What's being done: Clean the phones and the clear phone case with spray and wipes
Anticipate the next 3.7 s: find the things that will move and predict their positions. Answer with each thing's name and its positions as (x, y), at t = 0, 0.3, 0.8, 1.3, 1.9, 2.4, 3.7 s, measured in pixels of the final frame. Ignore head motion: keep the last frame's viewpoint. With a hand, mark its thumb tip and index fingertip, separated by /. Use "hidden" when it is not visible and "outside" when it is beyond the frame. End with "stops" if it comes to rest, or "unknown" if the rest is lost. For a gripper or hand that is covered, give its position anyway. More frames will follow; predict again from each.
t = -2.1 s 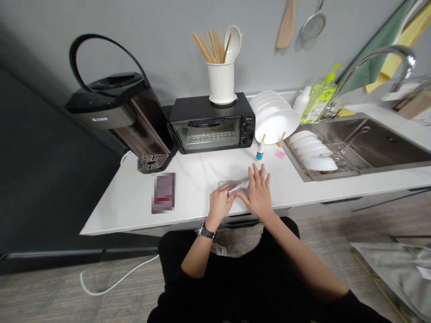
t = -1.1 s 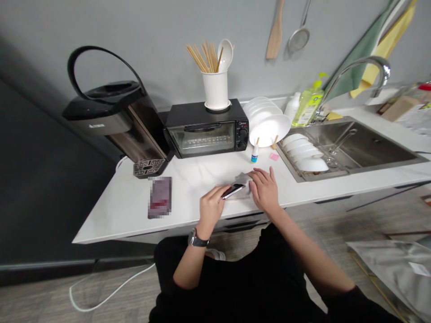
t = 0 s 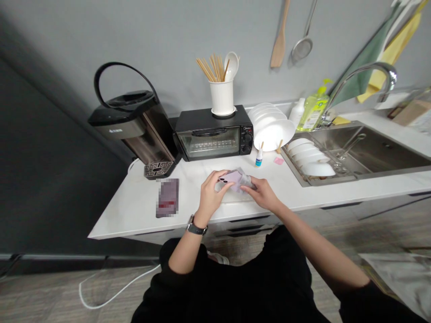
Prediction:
light purple smartphone: (232, 179) (239, 186) (239, 180) (237, 190) (230, 181) (233, 183) (237, 187)
gray wiping cloth: (244, 182) (243, 178) (245, 178) (252, 179) (247, 180) (246, 181) (251, 176)
left hand: (234, 184)/(230, 174) (232, 170)/(232, 163) (236, 180)/(232, 166) (236, 189)/(233, 171) (225, 179)/(224, 178) (230, 175)/(228, 177) (239, 189)/(236, 186)
right hand: (240, 188)/(240, 188) (240, 180)/(238, 184) (237, 181)/(236, 178) (243, 180)/(244, 182) (238, 183)/(238, 182) (240, 180)/(241, 187) (244, 179)/(244, 179)

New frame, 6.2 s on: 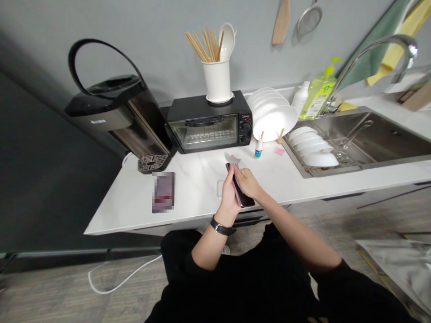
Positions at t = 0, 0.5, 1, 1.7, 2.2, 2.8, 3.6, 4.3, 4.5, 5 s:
light purple smartphone: (240, 188) (225, 183) (236, 190) (245, 190) (239, 190) (229, 192) (232, 190) (237, 187) (231, 190) (231, 190)
gray wiping cloth: (234, 161) (257, 182) (256, 186) (262, 184) (229, 196) (236, 187) (249, 178) (228, 190) (246, 183) (246, 185)
left hand: (231, 166)/(240, 162) (238, 180)/(236, 174) (242, 189)/(247, 178) (240, 188)/(242, 173) (228, 204)/(218, 177) (228, 205)/(218, 176) (228, 204)/(220, 176) (223, 200)/(217, 176) (227, 203)/(217, 175) (227, 203)/(218, 175)
right hand: (232, 170)/(224, 169) (251, 188)/(251, 172) (248, 198)/(248, 179) (257, 190)/(255, 175) (223, 216)/(220, 197) (228, 210)/(229, 185) (227, 205)/(231, 182) (213, 220)/(217, 191) (232, 204)/(235, 183) (233, 206)/(235, 184)

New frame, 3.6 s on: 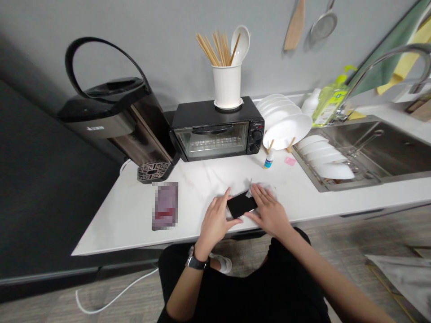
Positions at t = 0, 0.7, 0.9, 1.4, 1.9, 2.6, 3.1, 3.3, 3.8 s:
gray wiping cloth: (261, 191) (238, 204) (258, 197) (258, 199) (244, 207) (250, 205) (241, 206) (256, 188) (259, 204)
right hand: (238, 222)/(241, 195) (223, 241)/(226, 205) (243, 221)/(246, 196) (244, 223)/(246, 197) (240, 239)/(238, 205) (237, 227)/(239, 200) (231, 236)/(232, 207) (237, 209)/(242, 186) (237, 224)/(242, 194)

